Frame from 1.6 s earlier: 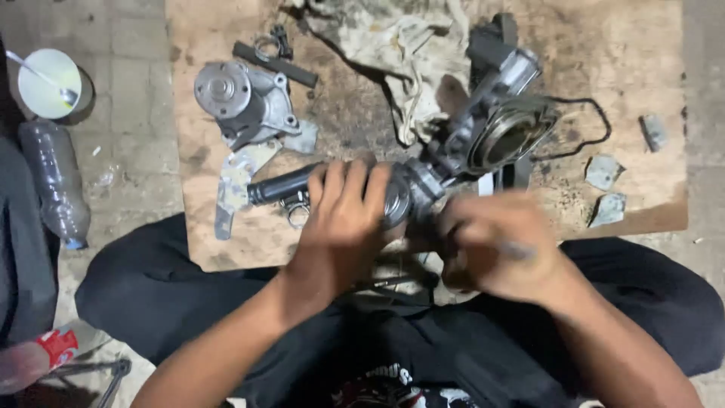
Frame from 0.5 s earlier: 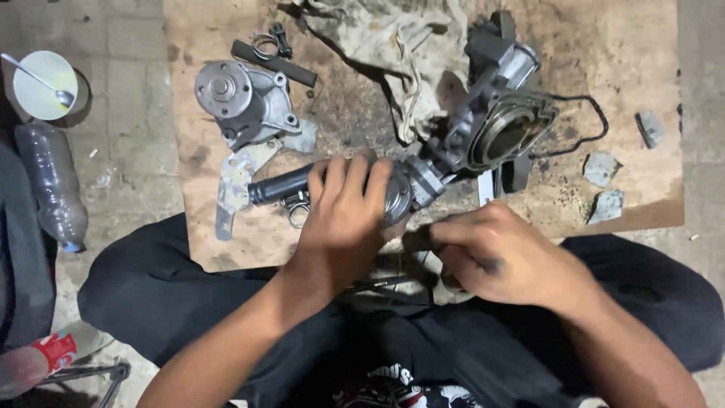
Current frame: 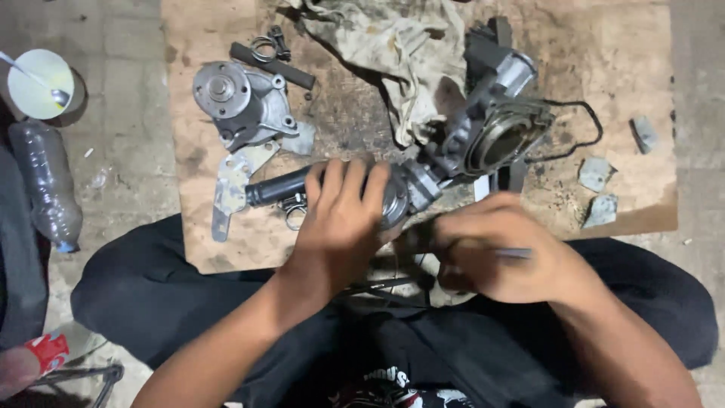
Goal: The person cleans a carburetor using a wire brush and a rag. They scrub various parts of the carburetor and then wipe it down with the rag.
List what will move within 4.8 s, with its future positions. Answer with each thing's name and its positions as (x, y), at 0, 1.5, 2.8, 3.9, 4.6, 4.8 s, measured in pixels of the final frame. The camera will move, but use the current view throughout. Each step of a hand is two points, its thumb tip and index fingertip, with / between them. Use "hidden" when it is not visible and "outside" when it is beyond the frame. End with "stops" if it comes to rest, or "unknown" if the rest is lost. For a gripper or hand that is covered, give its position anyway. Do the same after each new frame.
gray metal carburetor assembly: (453, 156) (440, 148) (470, 147) (477, 218) (475, 229) (475, 228)
small wire brush with straight silver shank: (496, 249) (475, 248) (597, 78) (580, 95) stops
left hand: (398, 228)/(386, 165) (403, 215)/(373, 161) (374, 182)/(388, 158) (425, 245)/(419, 230) (422, 268)/(414, 202) (418, 268)/(415, 203)
right hand: (471, 259)/(466, 266) (460, 240)/(462, 238) (605, 133)/(619, 84) (584, 172)/(568, 148) (533, 200)/(543, 184) (531, 206)/(543, 183)

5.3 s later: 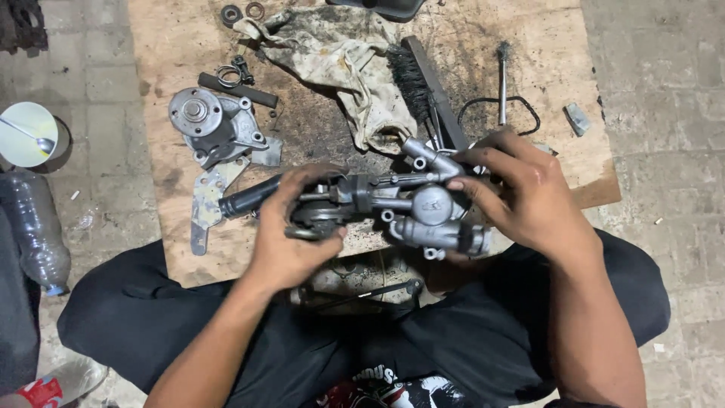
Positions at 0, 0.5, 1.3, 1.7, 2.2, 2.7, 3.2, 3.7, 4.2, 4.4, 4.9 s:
gray metal carburetor assembly: (402, 204) (378, 220) (385, 209) (390, 208) (398, 210) (393, 213) stops
long thin bent metal rod tool: (436, 125) (452, 128) (474, 133) (499, 193) (469, 189) (423, 178) (434, 170) (439, 173) (435, 179) (429, 180) (447, 168)
left hand: (346, 236)/(333, 176) (317, 198)/(341, 146) (337, 158)/(358, 126) (357, 124)/(359, 119) (363, 111)/(355, 99) (367, 114)/(361, 117) (368, 117)/(360, 114) (372, 121)/(364, 115) (372, 123)/(359, 105) (375, 127)/(363, 107) (376, 127)/(365, 128)
right hand: (456, 185)/(462, 161) (433, 126)/(456, 113) (472, 137)/(474, 130) (491, 171)/(494, 159) (451, 172)/(451, 187) (404, 168)/(437, 196) (417, 172)/(424, 192) (411, 174)/(436, 199) (409, 179)/(436, 204) (405, 193)/(424, 211) (414, 166)/(448, 204)

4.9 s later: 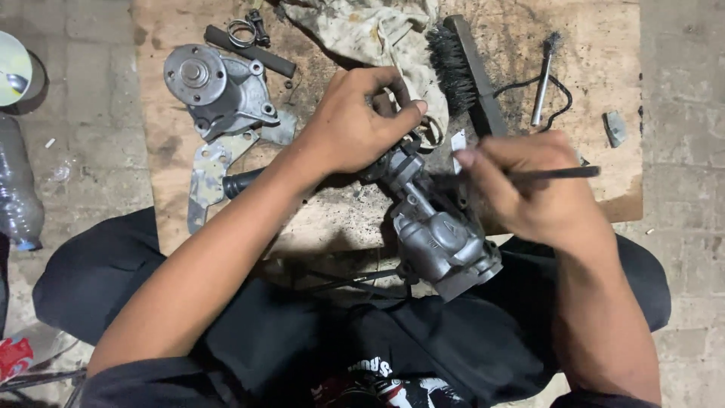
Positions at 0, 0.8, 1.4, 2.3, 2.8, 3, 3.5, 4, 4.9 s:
gray metal carburetor assembly: (421, 206) (425, 206) (422, 209) (419, 211) (416, 214) (417, 212) (417, 208) (418, 215) (414, 219)
long thin bent metal rod tool: (527, 175) (498, 157) (494, 177) (488, 184) (498, 192) (506, 176) (535, 176) (523, 178) (500, 203)
left hand: (419, 108)/(403, 106) (413, 114)/(400, 74) (411, 113)/(403, 113) (413, 112)/(406, 107) (416, 116)/(402, 87) (416, 114)/(407, 81) (414, 116)/(389, 76) (416, 116)/(407, 99) (418, 122)/(405, 82)
right hand: (460, 159)/(491, 205) (452, 145)/(469, 176) (439, 181)/(469, 206) (435, 179)/(458, 206) (441, 201)/(457, 224) (442, 182)/(456, 208) (476, 158)/(463, 171) (453, 177)/(472, 209) (439, 227)/(450, 243)

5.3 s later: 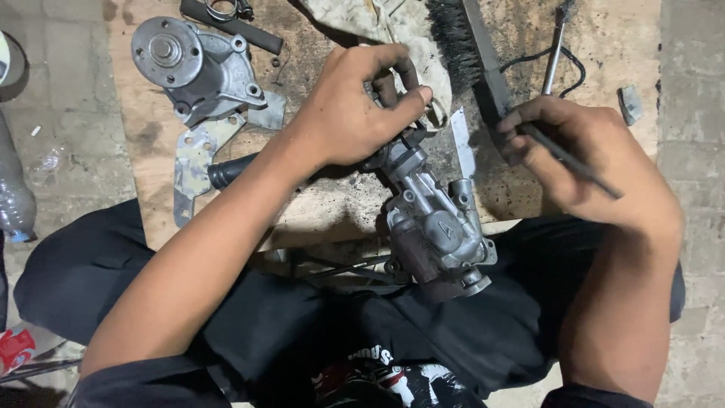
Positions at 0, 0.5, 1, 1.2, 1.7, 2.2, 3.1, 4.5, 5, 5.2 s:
gray metal carburetor assembly: (419, 202) (409, 199) (402, 194) (401, 195) (403, 196) (396, 203) (369, 138) (390, 146) stops
long thin bent metal rod tool: (557, 153) (490, 78) (464, 116) stops
flat metal scraper blade: (462, 143) (462, 143) (462, 143) (468, 137) (465, 142) (500, 172) (457, 181) (428, 161) (422, 166) (421, 168)
left hand: (421, 97)/(404, 51) (414, 105)/(402, 57) (410, 90)/(380, 64) (411, 92)/(381, 62) (452, 348)/(423, 286) (389, 316)/(397, 303) (296, 169)/(318, 143) (348, 238)/(380, 190) (351, 243)/(380, 189) (344, 240)/(381, 189)
right hand: (527, 154)/(507, 134) (570, 57)/(562, 27) (476, 171)/(491, 158) (470, 169)/(478, 157) (486, 179)/(488, 157) (517, 178)/(522, 162) (468, 185)/(476, 181) (438, 187)/(427, 165) (435, 190)/(424, 172) (439, 195)/(426, 170)

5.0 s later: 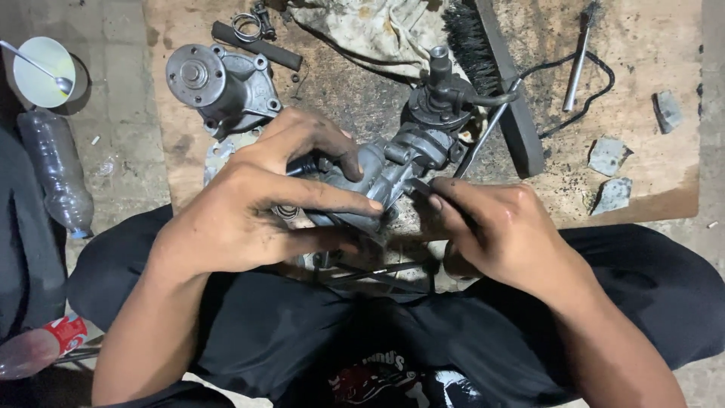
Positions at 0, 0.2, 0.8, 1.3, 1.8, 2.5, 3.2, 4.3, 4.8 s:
flat metal scraper blade: (423, 188) (423, 190) (425, 181) (421, 186) (410, 196) (411, 192) (413, 204) (437, 216) (445, 206)
left hand: (350, 261)/(373, 212) (345, 258)/(374, 213) (346, 262)/(374, 212) (351, 265)/(374, 216) (349, 259)/(374, 215) (337, 259)/(366, 217) (330, 249)/(350, 211) (332, 249)/(352, 206) (336, 248)/(355, 207)
right hand: (444, 209)/(433, 190) (449, 214)/(436, 189) (449, 211)/(439, 182) (443, 209)/(430, 186) (430, 217)/(422, 199) (426, 204)/(423, 217) (423, 211)/(437, 237) (424, 226)/(418, 217) (414, 203)/(421, 220)

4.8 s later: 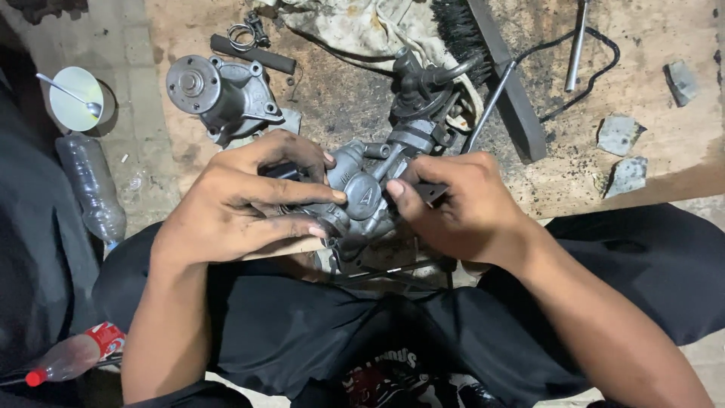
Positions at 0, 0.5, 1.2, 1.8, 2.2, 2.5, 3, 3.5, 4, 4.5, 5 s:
flat metal scraper blade: (426, 193) (431, 185) (431, 187) (421, 186) (425, 185) (428, 180) (425, 185) (393, 184) (397, 187) (437, 170) (446, 179)
right hand: (395, 191)/(405, 208) (400, 188)/(406, 206) (396, 191)/(407, 203) (390, 191)/(403, 203) (392, 190)/(401, 202) (397, 188)/(409, 202) (416, 194)/(406, 155) (436, 198)/(404, 187) (449, 208)/(418, 183) (474, 178)/(466, 170) (472, 200)/(475, 175)

